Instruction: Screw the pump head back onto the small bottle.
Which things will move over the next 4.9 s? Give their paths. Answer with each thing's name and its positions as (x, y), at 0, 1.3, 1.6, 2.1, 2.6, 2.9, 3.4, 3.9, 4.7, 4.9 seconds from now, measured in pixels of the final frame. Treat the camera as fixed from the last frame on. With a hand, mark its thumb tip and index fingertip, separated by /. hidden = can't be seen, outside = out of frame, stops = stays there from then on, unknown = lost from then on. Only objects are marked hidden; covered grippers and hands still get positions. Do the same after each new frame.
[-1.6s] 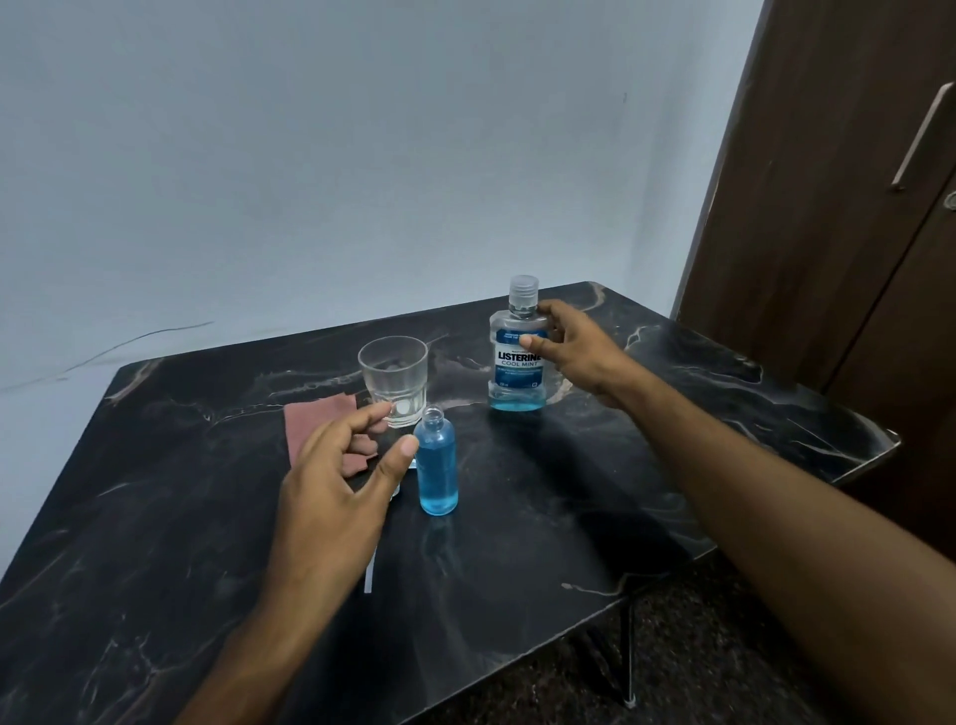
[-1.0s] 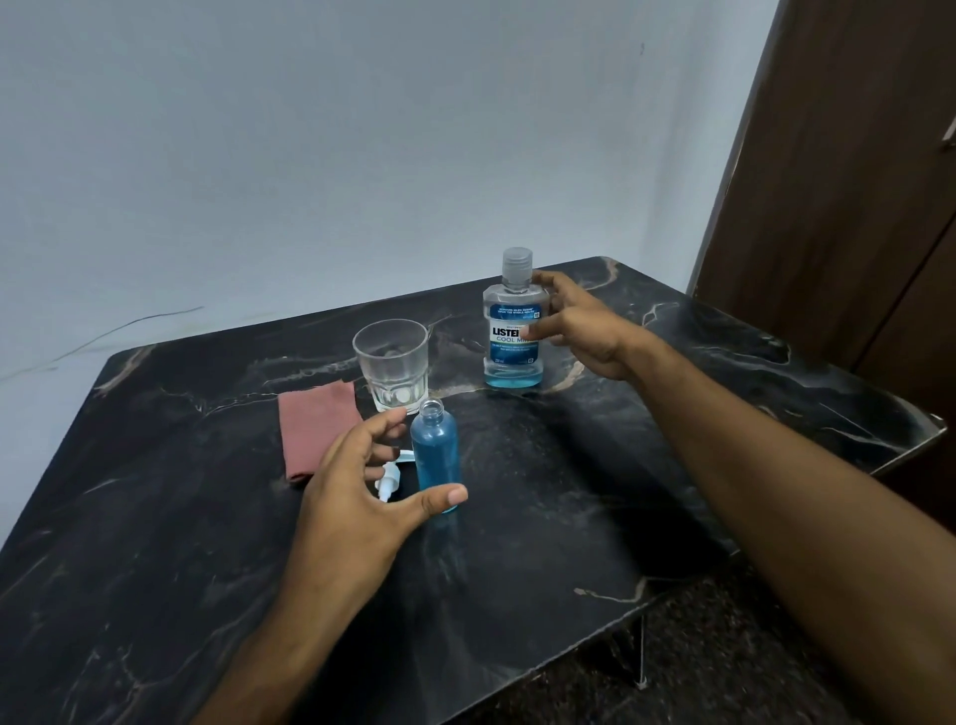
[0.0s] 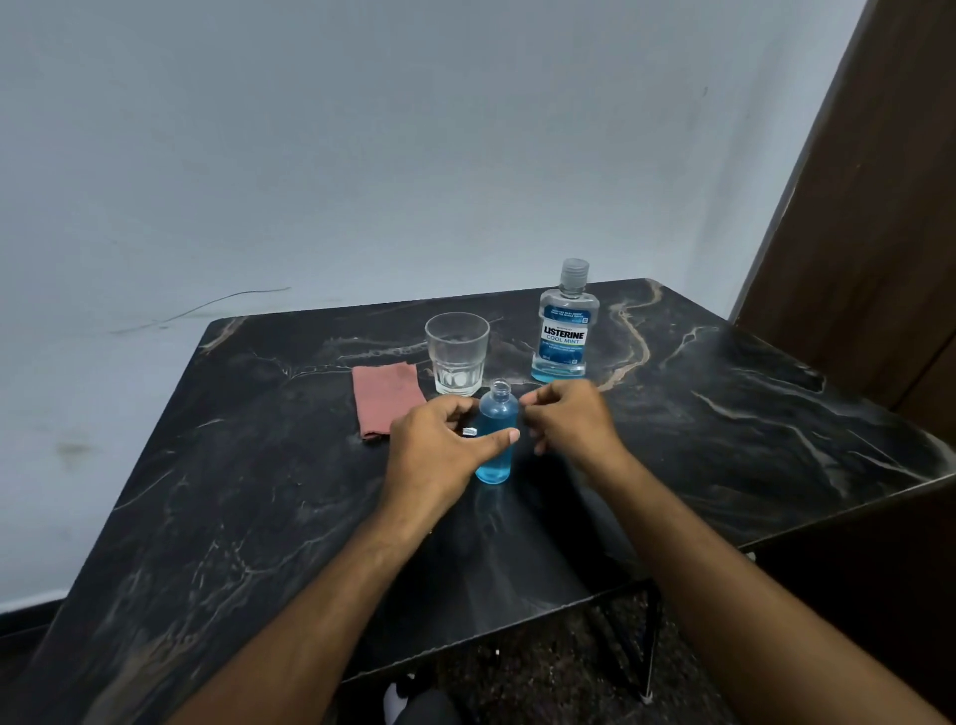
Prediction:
small clear bottle of blue liquid: (496, 435) (464, 446) (479, 446) (482, 449) (484, 443) (487, 441) stops
white pump head with dip tube: (469, 432) (577, 270) (580, 232) (573, 259) (505, 356) (509, 356) (509, 360) (497, 360) stops
left hand: (516, 433)/(489, 407) (485, 438)/(458, 415) (503, 440)/(475, 414) (507, 443)/(480, 418) (509, 431)/(480, 410) (513, 431)/(483, 411) stops
right hand: (526, 417)/(522, 413) (569, 259)/(568, 288) (571, 221)/(564, 251) (562, 249)/(560, 277) (497, 363)/(503, 376) (491, 367)/(517, 383) (488, 387)/(504, 375) (490, 389)/(495, 379) (484, 392)/(496, 375) (496, 389)/(493, 371)

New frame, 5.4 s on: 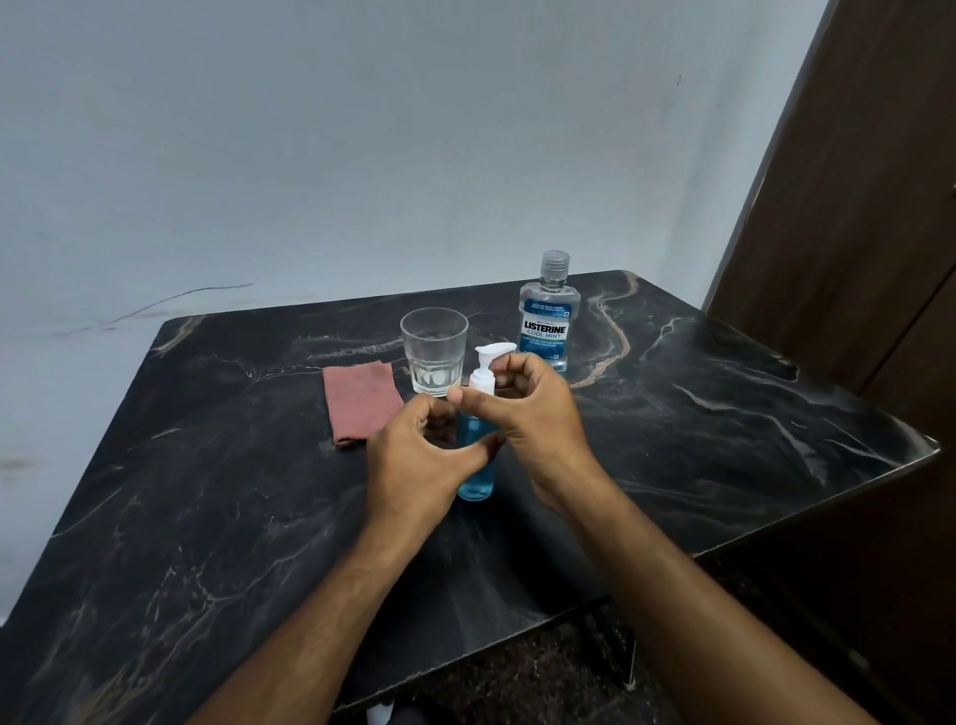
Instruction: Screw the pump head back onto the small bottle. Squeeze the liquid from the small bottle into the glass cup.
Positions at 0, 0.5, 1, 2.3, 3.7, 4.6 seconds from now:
small clear bottle of blue liquid: (476, 448) (477, 445) (483, 448) (479, 449) (574, 440) (585, 451)
white pump head with dip tube: (485, 368) (489, 366) (485, 363) (480, 368) (569, 356) (553, 390)
clear glass cup: (435, 350) (435, 350) (435, 350) (435, 350) (452, 352) (476, 427)
left hand: (503, 435)/(465, 413) (503, 435)/(464, 421) (508, 432)/(473, 416) (490, 440)/(471, 415) (483, 364)/(432, 336) (506, 477)/(473, 379)
right hand: (451, 397)/(483, 377) (460, 389)/(482, 386) (477, 386)/(470, 370) (467, 422)/(467, 380) (537, 403)/(576, 323) (545, 454)/(537, 367)

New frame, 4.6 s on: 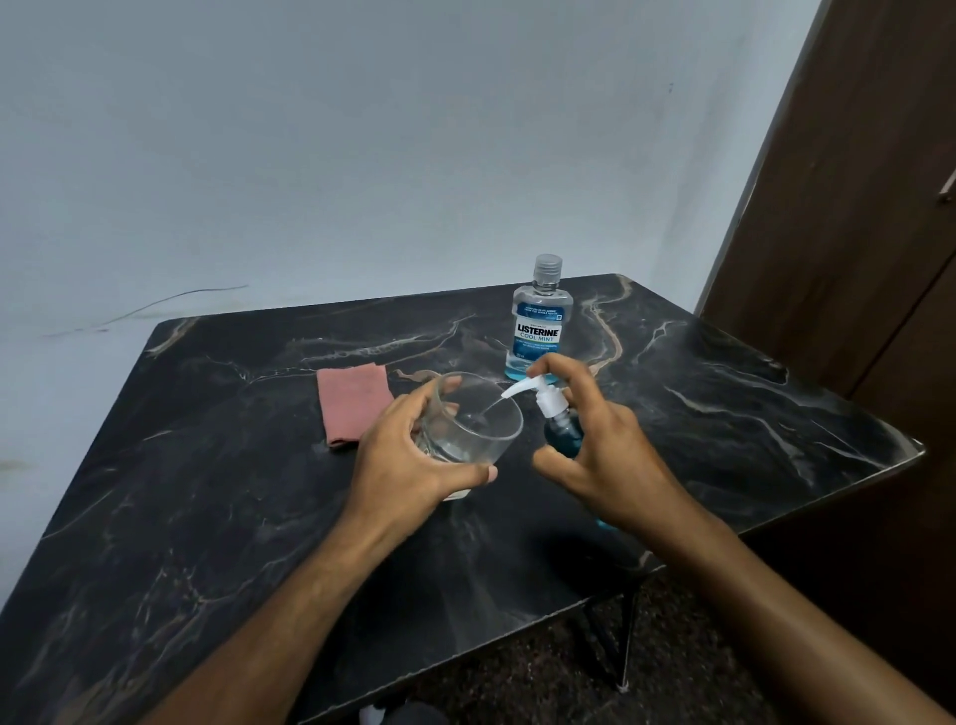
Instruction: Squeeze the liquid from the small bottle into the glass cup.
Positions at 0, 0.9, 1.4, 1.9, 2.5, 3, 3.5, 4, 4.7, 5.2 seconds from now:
small clear bottle of blue liquid: (575, 453) (567, 452) (567, 452) (562, 446) (563, 447) (561, 449) (577, 452) (573, 428) (559, 412) (612, 349)
white pump head with dip tube: (544, 392) (532, 388) (532, 389) (530, 382) (535, 391) (533, 393) (552, 372) (582, 340) (565, 339) (630, 289)
clear glass cup: (468, 429) (462, 426) (464, 425) (462, 421) (461, 420) (463, 421) (460, 421) (441, 352) (456, 345) (457, 343)
left hand: (498, 478)/(466, 381) (496, 474)/(462, 378) (495, 473)/(460, 379) (493, 468)/(452, 377) (495, 465)/(452, 374) (494, 466)/(452, 377) (496, 463)/(446, 379) (480, 366)/(423, 323) (489, 360)/(438, 321) (481, 384)/(433, 337)
right hand: (537, 455)/(528, 369) (530, 458)/(513, 362) (531, 458)/(511, 363) (528, 454)/(507, 350) (530, 453)/(518, 375) (527, 455)/(516, 372) (544, 438)/(547, 337) (545, 406)/(615, 302) (533, 403)/(558, 342) (600, 330)/(623, 301)

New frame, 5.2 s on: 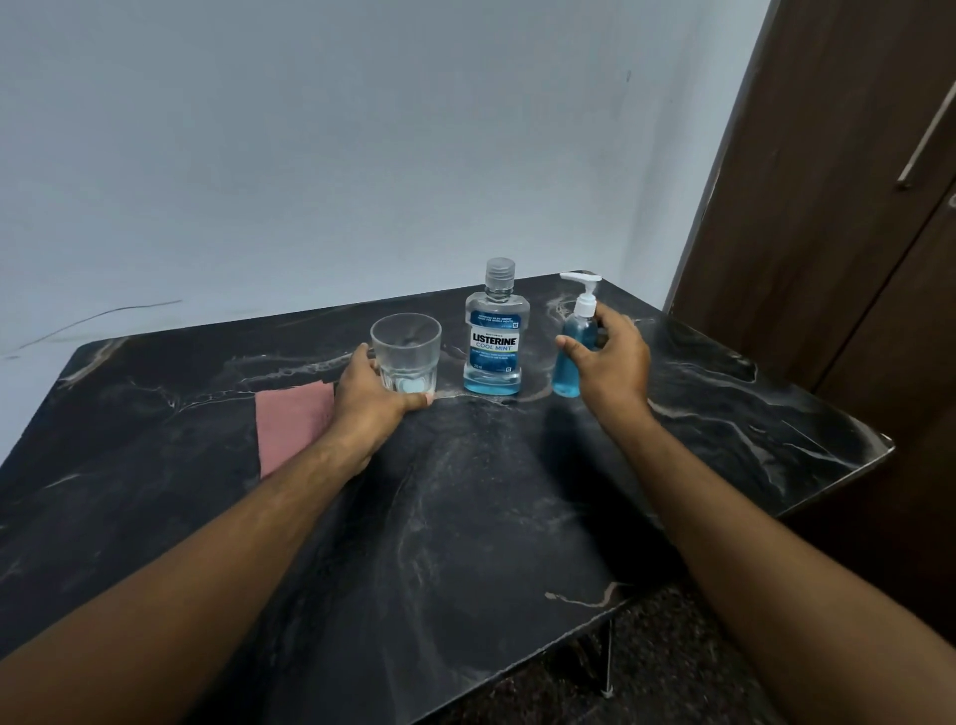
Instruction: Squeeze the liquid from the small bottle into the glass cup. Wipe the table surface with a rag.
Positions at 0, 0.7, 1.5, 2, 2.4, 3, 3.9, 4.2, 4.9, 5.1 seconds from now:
folded pink rag: (294, 423) (294, 423) (294, 423) (290, 414) (356, 492) (407, 477) (627, 426) (477, 525) (416, 547) (575, 433)
left hand: (435, 401)/(382, 351) (424, 406)/(361, 341) (333, 445)/(332, 403) (223, 466)/(236, 427) (326, 544)/(333, 500) (395, 485)/(372, 435) (438, 512)/(411, 442) (451, 500)/(425, 439) (410, 483)/(385, 438) (386, 491)/(362, 442)
right hand: (559, 337)/(582, 305) (558, 348)/(584, 310) (406, 451)/(385, 437) (280, 450)/(291, 407) (374, 551)/(360, 482) (382, 519)/(349, 485) (669, 464)/(630, 420) (519, 569)/(466, 528) (446, 572)/(400, 554) (603, 458)/(574, 435)

